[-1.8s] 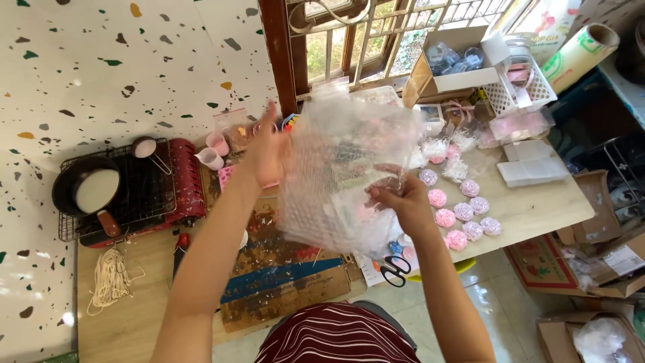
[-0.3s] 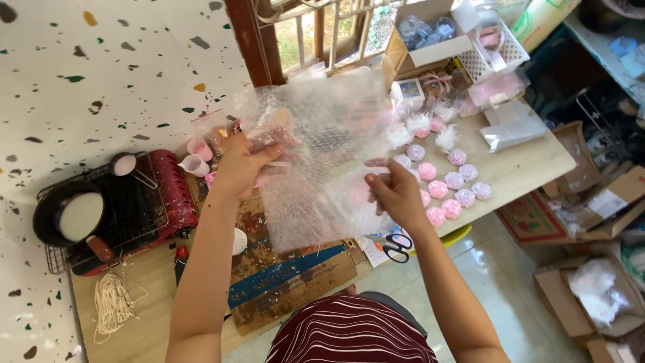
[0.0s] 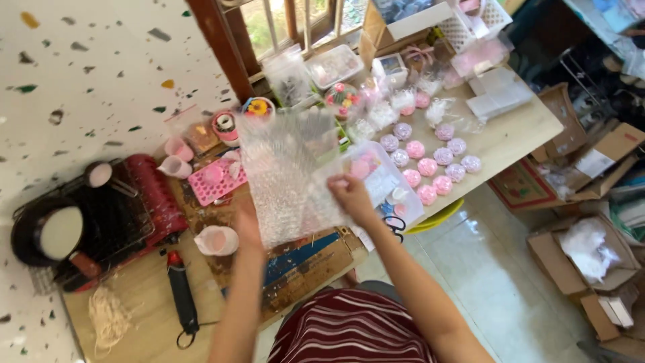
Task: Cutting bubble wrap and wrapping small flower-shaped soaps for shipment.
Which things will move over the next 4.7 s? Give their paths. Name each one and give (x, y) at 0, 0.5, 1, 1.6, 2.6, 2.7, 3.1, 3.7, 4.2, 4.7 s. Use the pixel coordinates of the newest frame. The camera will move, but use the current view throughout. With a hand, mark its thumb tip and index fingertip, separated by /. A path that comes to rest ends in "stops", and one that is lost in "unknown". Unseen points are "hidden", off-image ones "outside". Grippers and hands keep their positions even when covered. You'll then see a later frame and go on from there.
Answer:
black-handled scissors: (389, 226) (389, 226) (382, 227) (382, 277) (362, 266) (360, 263) (360, 272) (363, 251) (351, 239) (375, 222)
clear bubble wrap sheet: (292, 176) (313, 221) (317, 224) (320, 220) (315, 227) (314, 227) (313, 225) (324, 234) (320, 240) (318, 254)
left hand: (281, 206)/(287, 194) (335, 247)/(341, 246) (344, 243)/(346, 244) (350, 236)/(351, 238) (349, 240)/(350, 242) (348, 242)/(348, 244) (345, 239)/(346, 240) (355, 255)/(355, 257) (339, 267)/(340, 267) (331, 287)/(330, 282)
right hand: (329, 185)/(328, 184) (337, 220)/(344, 218) (395, 241)/(397, 232) (401, 280)/(382, 312) (376, 263)/(363, 290) (374, 261)/(360, 288) (373, 270)/(360, 297) (373, 249)/(364, 271) (358, 238)/(352, 260) (380, 233)/(389, 225)

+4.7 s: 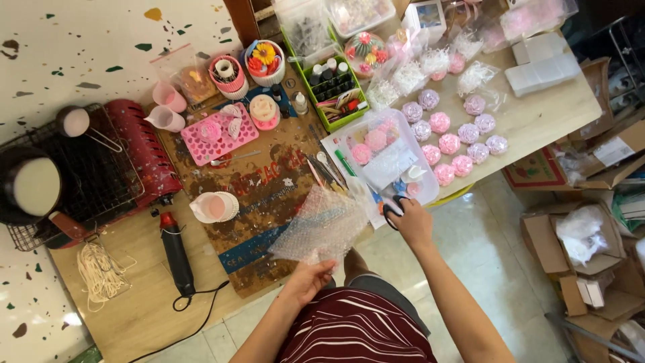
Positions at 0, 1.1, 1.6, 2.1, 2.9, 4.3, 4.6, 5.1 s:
clear bubble wrap sheet: (321, 228) (349, 213) (349, 195) (365, 193) (364, 167) (420, 196) (394, 157) (370, 152)
clear bubble wrap sheet: hidden hidden (304, 210) (310, 225) stops
left hand: (332, 264)/(330, 257) (295, 202)/(288, 180) (298, 190)/(288, 199) (336, 173)/(321, 139) (302, 144)/(310, 151) (399, 104)/(420, 65) (309, 67)/(310, 24) (381, 212)/(391, 172)
right hand: (388, 212)/(398, 204) (384, 195)/(370, 180) (393, 177)/(388, 175) (391, 174)/(385, 175) (444, 176)/(457, 144) (442, 221)/(437, 129) (416, 182)/(426, 123) (388, 172)/(395, 130)

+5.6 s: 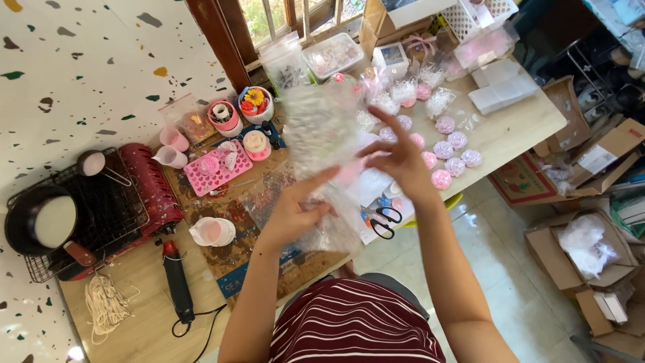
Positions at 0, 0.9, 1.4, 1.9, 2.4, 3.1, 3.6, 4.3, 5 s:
black-handled scissors: (375, 217) (415, 256) (408, 256) (415, 270) (417, 274) (407, 270) (411, 277) (413, 285) (393, 272)
clear bubble wrap sheet: (322, 166) (242, 135) (250, 134) (249, 133) (243, 128) (252, 133) (244, 131) (251, 129) (255, 143)
left hand: (329, 211)/(339, 171) (294, 170)/(248, 121) (302, 185)/(263, 129) (294, 183)/(260, 131) (297, 185)/(254, 127) (307, 195)/(272, 135) (298, 198)/(262, 134) (296, 200)/(263, 134) (303, 206)/(272, 146)
right hand: (361, 174)/(368, 119) (466, 277)/(417, 280) (455, 265)/(424, 299) (458, 279)/(424, 292) (461, 295)/(430, 285) (450, 285)/(424, 311) (452, 290)/(419, 300) (457, 301)/(419, 294) (436, 287)/(397, 285)

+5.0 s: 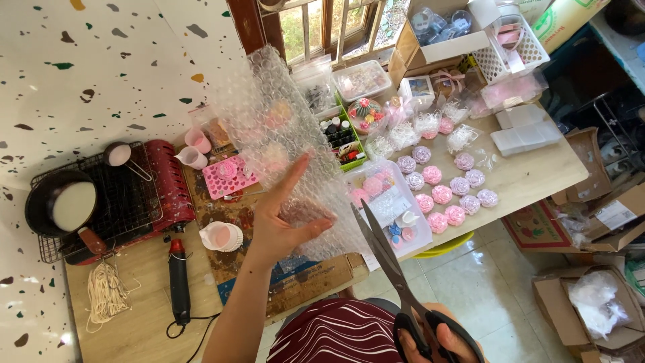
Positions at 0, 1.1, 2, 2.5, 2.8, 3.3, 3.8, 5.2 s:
black-handled scissors: (408, 300) (410, 310) (404, 254) (452, 210) (489, 229) (417, 266) (406, 260) (388, 269)
clear bubble wrap sheet: hidden (266, 140) (344, 206) (367, 263) (316, 220) (329, 207) (316, 204) (316, 204)
clear bubble wrap sheet: (285, 225) (285, 225) (285, 225) (285, 225) (285, 225) (285, 225) (286, 212) (330, 245)
left hand: (326, 223)/(304, 162) (315, 214)/(294, 149) (362, 263)/(353, 193) (362, 309)/(378, 256) (334, 248)/(332, 217) (338, 231)/(336, 206) (291, 218)/(273, 220) (250, 180)/(291, 164)
right hand: (450, 322)/(408, 314) (451, 334)/(417, 324) (442, 268)/(395, 297) (498, 231)/(440, 253) (528, 247)/(484, 255) (429, 276)/(416, 291) (404, 271)/(405, 286) (405, 233)/(399, 206)

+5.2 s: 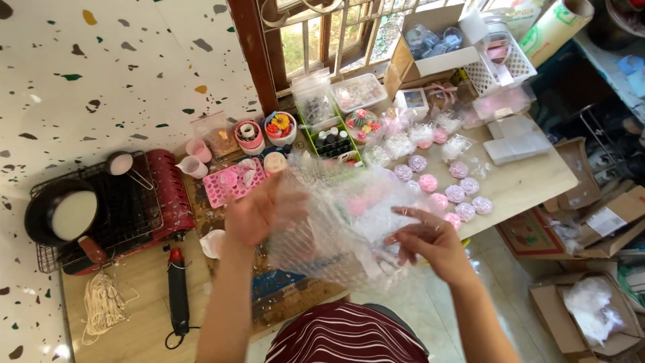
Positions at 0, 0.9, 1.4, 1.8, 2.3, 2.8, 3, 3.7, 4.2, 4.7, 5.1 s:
black-handled scissors: (377, 260) (377, 260) (377, 260) (377, 260) (377, 260) (377, 260) (377, 260) (375, 243) (390, 286) (382, 285) (393, 280)
clear bubble wrap sheet: (338, 224) (372, 200) (403, 236) (404, 209) (394, 186) (409, 206) (374, 181) (326, 142) (283, 116) (272, 106) (282, 106)
left hand: (254, 182)/(293, 167) (334, 176)/(352, 158) (369, 203)/(381, 184) (362, 178)/(374, 179) (356, 164)/(359, 168) (363, 181)/(358, 176) (333, 160)/(337, 167) (311, 139)/(320, 141) (260, 113)/(271, 118) (257, 105)/(272, 112) (268, 106)/(278, 110)
right hand: (403, 233)/(397, 208) (439, 236)/(427, 216) (421, 198)/(417, 181) (414, 192)/(413, 183) (390, 211)/(398, 212) (435, 152)/(421, 162) (399, 220)/(399, 218) (392, 255)/(390, 243) (424, 301)/(392, 309) (431, 301)/(399, 320) (434, 296)/(407, 317)

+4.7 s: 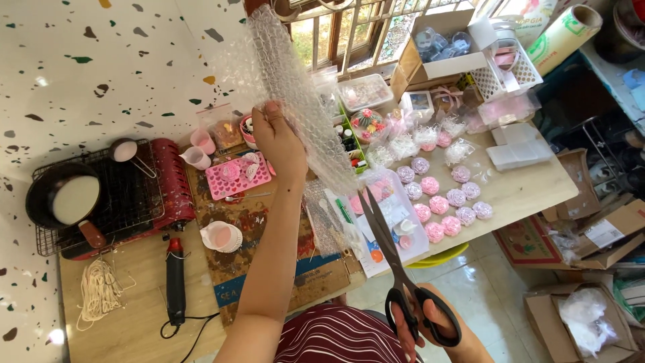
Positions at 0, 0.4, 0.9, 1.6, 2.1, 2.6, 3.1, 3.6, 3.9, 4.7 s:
black-handled scissors: (400, 276) (411, 272) (416, 275) (414, 272) (410, 278) (412, 268) (414, 269) (408, 275) (411, 272) (406, 284)
clear bubble wrap sheet: (292, 101) (300, 100) (301, 99) (312, 99) (311, 96) (326, 102) (329, 103) (318, 104) (327, 109) (306, 115)
left hand: (268, 102)/(282, 110) (279, 103)/(288, 108) (280, 103)/(291, 108) (295, 109)/(307, 113) (294, 106)/(304, 107) (307, 115)/(318, 117) (308, 111)/(316, 116) (301, 114)/(305, 115) (308, 119)/(312, 120) (292, 125)/(295, 131)
right hand: (434, 302)/(400, 320) (437, 297)/(408, 318) (440, 297)/(414, 322) (435, 296)/(406, 319) (432, 304)/(406, 326) (428, 295)/(397, 314) (426, 297)/(399, 318) (420, 304)/(394, 327) (423, 301)/(390, 321) (416, 311)/(393, 331)

